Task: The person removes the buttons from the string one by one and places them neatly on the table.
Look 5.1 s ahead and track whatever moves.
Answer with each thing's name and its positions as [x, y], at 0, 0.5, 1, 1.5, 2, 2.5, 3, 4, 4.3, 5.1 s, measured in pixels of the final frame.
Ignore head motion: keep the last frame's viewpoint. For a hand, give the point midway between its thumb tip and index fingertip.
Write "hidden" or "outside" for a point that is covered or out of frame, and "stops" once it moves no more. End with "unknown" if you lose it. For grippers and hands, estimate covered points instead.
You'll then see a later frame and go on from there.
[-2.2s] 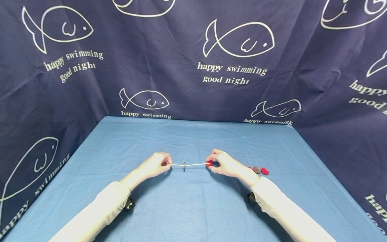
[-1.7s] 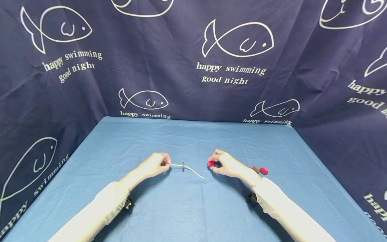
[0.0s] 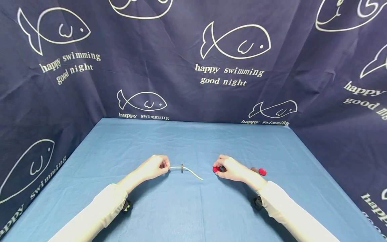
pale yellow string: [187, 169] [188, 169] [187, 169] [187, 169] [188, 169] [186, 168] [177, 167] [180, 168] [172, 168] [172, 168]
right hand: [219, 171] [219, 172] [217, 171] [212, 168] [200, 166] [190, 165] [184, 165] [182, 169] [180, 171] [178, 172]

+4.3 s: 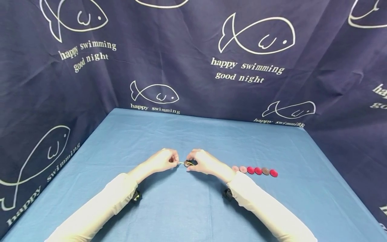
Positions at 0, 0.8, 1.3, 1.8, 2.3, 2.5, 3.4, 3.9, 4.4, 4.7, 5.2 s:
pale yellow string: [183, 163] [182, 163] [183, 163] [185, 164] [191, 164] [192, 164] [194, 164] [195, 164] stops
dark brown button: [187, 163] [188, 164] [189, 164] [192, 164] [201, 164] [203, 165] [207, 165] [210, 165] [213, 165] [214, 166] [217, 166]
right hand: [190, 167] [189, 168] [191, 167] [194, 167] [201, 167] [203, 167] [209, 165] [213, 166] [217, 167] stops

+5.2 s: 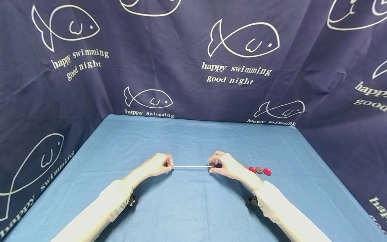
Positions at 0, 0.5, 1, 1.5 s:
pale yellow string: [192, 167] [192, 168] [187, 173] hidden

